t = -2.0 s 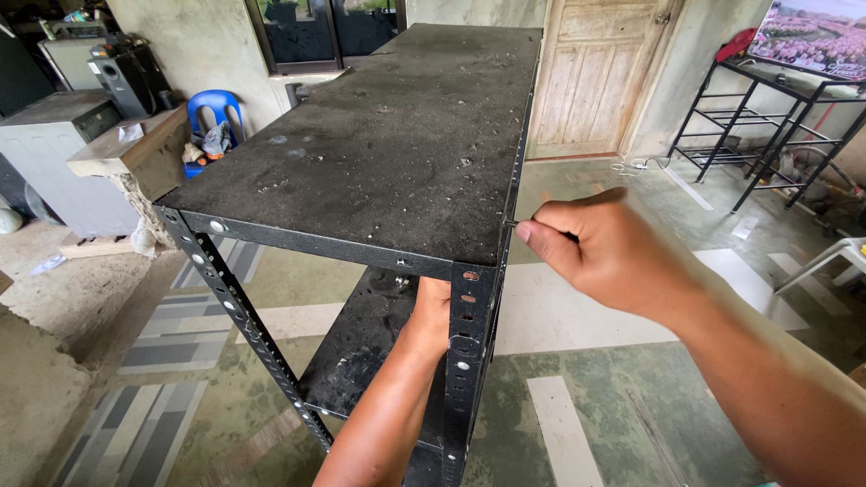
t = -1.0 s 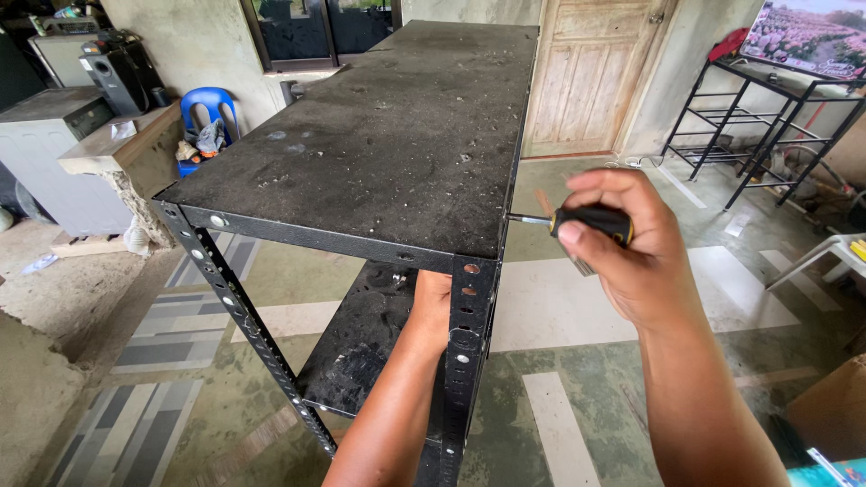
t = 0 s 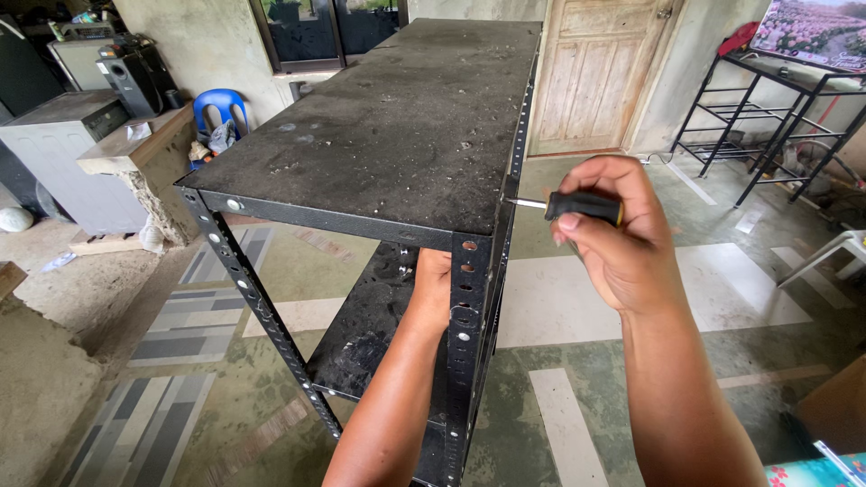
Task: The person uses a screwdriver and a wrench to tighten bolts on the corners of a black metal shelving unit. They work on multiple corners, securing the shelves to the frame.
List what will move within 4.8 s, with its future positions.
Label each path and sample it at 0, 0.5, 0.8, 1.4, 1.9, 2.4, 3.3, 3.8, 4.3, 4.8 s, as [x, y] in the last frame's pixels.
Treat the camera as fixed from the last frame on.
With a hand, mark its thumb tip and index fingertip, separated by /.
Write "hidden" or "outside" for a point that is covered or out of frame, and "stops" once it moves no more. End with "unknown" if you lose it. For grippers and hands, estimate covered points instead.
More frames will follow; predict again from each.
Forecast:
black and yellow stubby screwdriver: [574, 207] [564, 212] [528, 210] [547, 214] [548, 219] [548, 219] [546, 211] [543, 216] [540, 215] [549, 206]
small silver bolt: [507, 199] [502, 203] [515, 207] [498, 218] [492, 212] [495, 206] [493, 204] [492, 204] [494, 201] [498, 199]
left hand: [485, 260]/[482, 272] [482, 260]/[482, 271] [486, 255]/[477, 273] [461, 210]/[469, 212] [472, 206]/[480, 207] [473, 205]/[480, 204] [478, 205]/[482, 201] [479, 203]/[480, 196] [483, 201]/[480, 199] [485, 205]/[480, 205]
right hand: [569, 200]/[570, 174] [554, 220]/[547, 191] [541, 236]/[539, 215] [506, 198]/[505, 207] [502, 202]/[501, 201] [502, 202]/[505, 201] [505, 194]/[505, 207] [505, 200]/[504, 198] [503, 205]/[507, 192] [511, 194]/[509, 202]

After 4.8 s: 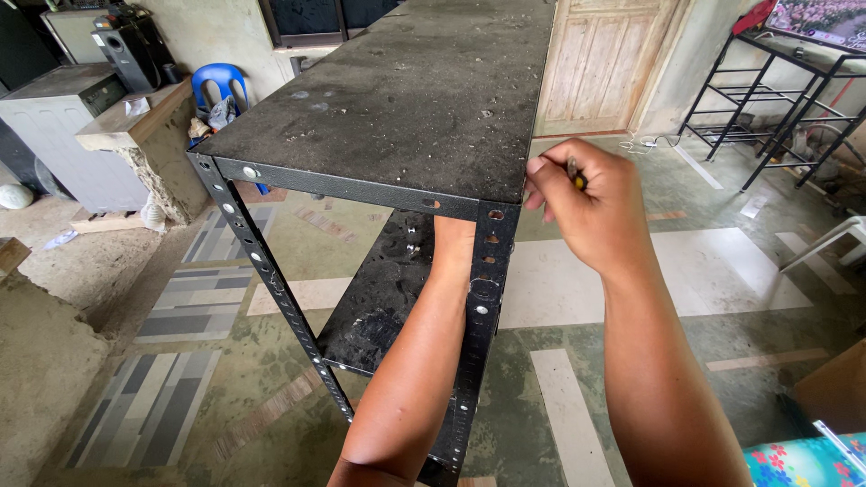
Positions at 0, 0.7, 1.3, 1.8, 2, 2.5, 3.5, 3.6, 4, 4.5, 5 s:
black and yellow stubby screwdriver: [578, 179] [545, 274] [439, 305] [525, 311] [462, 379] [239, 295] [181, 219] [179, 212] [198, 201] [213, 191] [214, 184]
small silver wrench: hidden [412, 263] [427, 298] [318, 298] [247, 284] [197, 257] hidden hidden hidden hidden hidden
small silver bolt: [528, 168] [513, 278] [452, 295] [418, 304] [418, 304] hidden hidden hidden hidden hidden hidden
left hand: [509, 177]/[503, 178] [440, 278]/[438, 277] [425, 312]/[419, 310] [325, 301]/[330, 287] [242, 293]/[258, 261] [195, 274]/[187, 234] [299, 183]/[291, 193] [285, 181]/[282, 194] [264, 180]/[278, 191] [255, 184]/[274, 196] [265, 186]/[268, 198]
right hand: [538, 165]/[536, 174] [523, 279]/[523, 277] [436, 316]/[445, 306] [518, 313]/[525, 290] [455, 388]/[477, 361] [237, 308]/[250, 281] [184, 219]/[188, 179] [182, 215]/[187, 177] [190, 207]/[209, 173] [198, 201]/[230, 177] [201, 193]/[231, 173]

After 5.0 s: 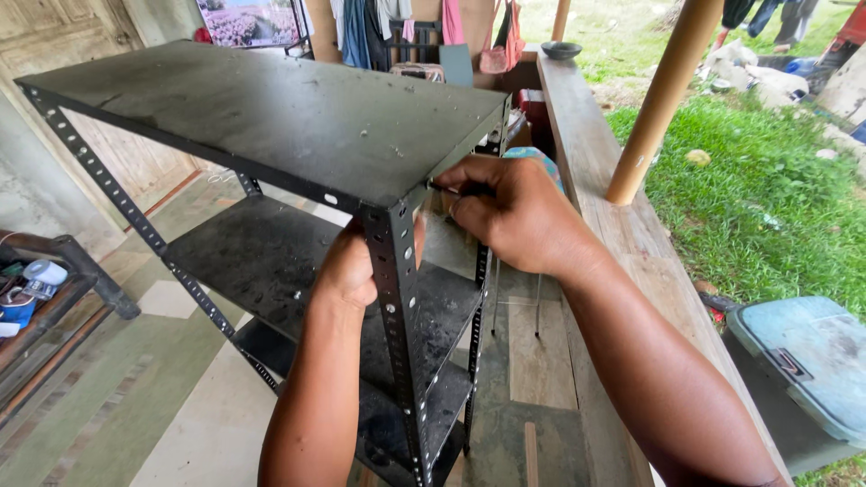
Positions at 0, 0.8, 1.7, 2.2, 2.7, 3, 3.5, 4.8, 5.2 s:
black and yellow stubby screwdriver: [463, 189] [440, 194] stops
left hand: [403, 218]/[399, 235] [398, 219]/[393, 245] [399, 224]/[412, 239] [363, 223]/[410, 238] [428, 248]/[413, 267] [385, 231]/[430, 221] [391, 220]/[436, 207] [437, 200]/[453, 197] [450, 209]/[457, 198]
right hand: [462, 206]/[445, 182] [444, 201]/[443, 211] [453, 195]/[482, 222] [443, 190]/[454, 214] [448, 190]/[455, 210] [447, 195]/[450, 211] [447, 197]/[450, 214] [434, 200]/[449, 215] [441, 198]/[444, 209]

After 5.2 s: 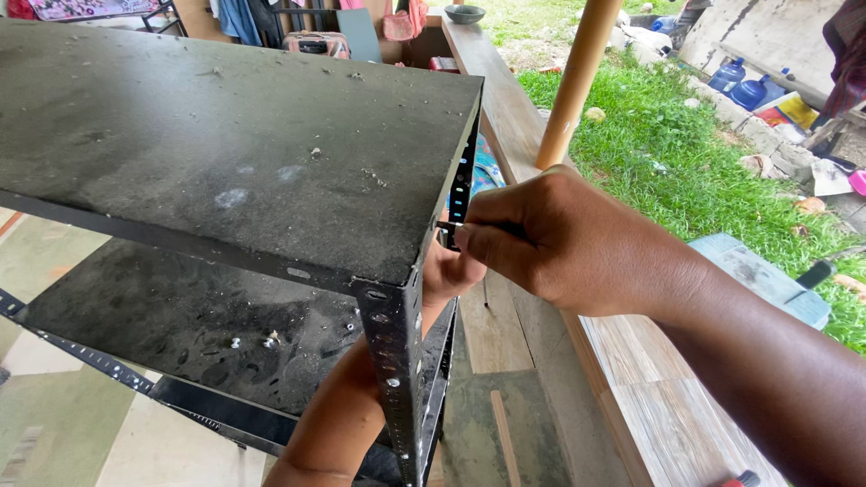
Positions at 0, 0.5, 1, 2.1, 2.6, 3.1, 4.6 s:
black and yellow stubby screwdriver: [467, 230] [473, 229] [457, 224] [510, 242] [525, 237] [531, 240] [523, 249]
small silver bolt: [436, 225] [442, 224] [442, 221] [443, 228] [455, 229] stops
left hand: [445, 234]/[450, 217] [458, 218]/[451, 204] [468, 202]/[448, 189] [421, 275]/[425, 266] [417, 271]/[429, 273] [420, 269]/[434, 285] [389, 252]/[410, 251]
right hand: [468, 242]/[463, 250] [464, 233]/[459, 253] [461, 247]/[477, 248] [522, 211]/[512, 193] [562, 217]/[534, 226] [559, 225]/[540, 215] [467, 228]/[475, 234]

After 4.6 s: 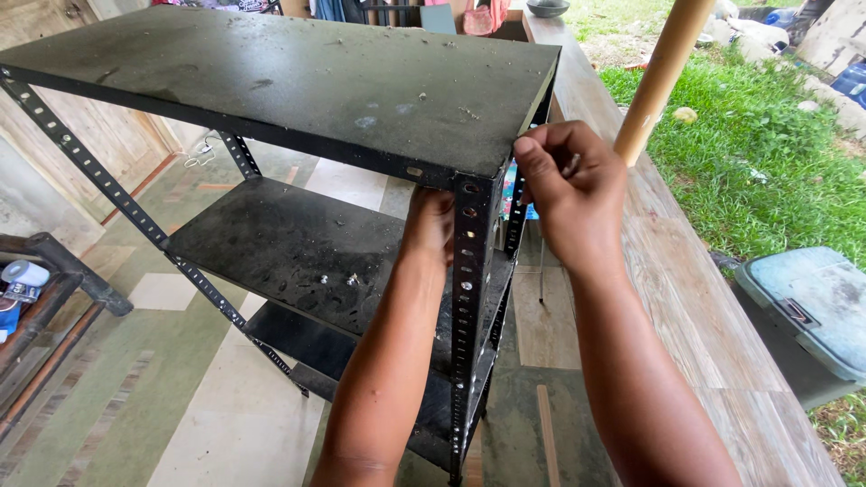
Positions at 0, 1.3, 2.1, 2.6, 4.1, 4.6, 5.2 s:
small silver wrench: hidden hidden hidden hidden [407, 270] [422, 271] [385, 479]
left hand: [455, 183]/[473, 184] [475, 150]/[483, 151] [483, 155]/[484, 157] [486, 155]/[484, 158] [424, 282]/[418, 281] [424, 287]/[419, 285] [397, 479]/[401, 482]
right hand: [524, 143]/[531, 151] [518, 140]/[522, 149] [521, 140]/[527, 150] [518, 141]/[526, 149] [445, 291]/[450, 287] [436, 291]/[440, 288] outside/[526, 486]

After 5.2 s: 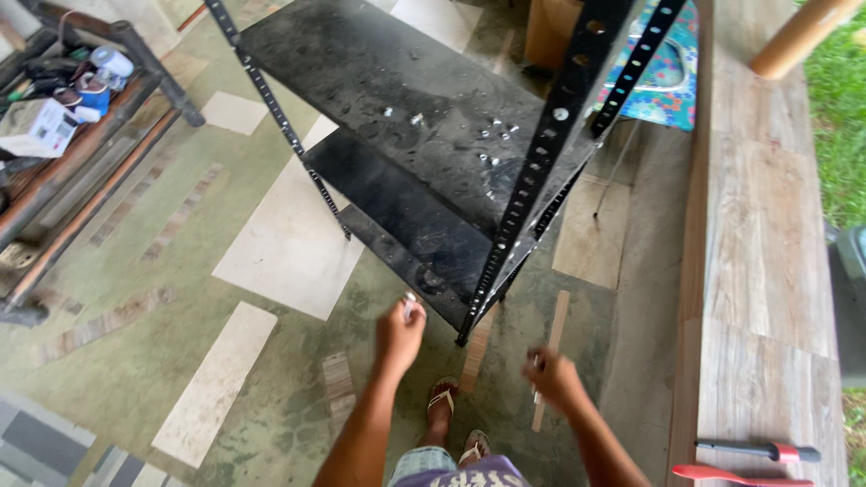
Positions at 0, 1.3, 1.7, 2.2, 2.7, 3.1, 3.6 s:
black and yellow stubby screwdriver: hidden [135, 59] outside outside outside outside outside
small silver wrench: [409, 307] [112, 27] outside outside outside outside outside
left hand: [419, 310]/[422, 314] [118, 70]/[116, 36] outside outside outside outside outside
right hand: [524, 369]/[531, 355] [160, 67]/[168, 53] outside outside outside outside outside

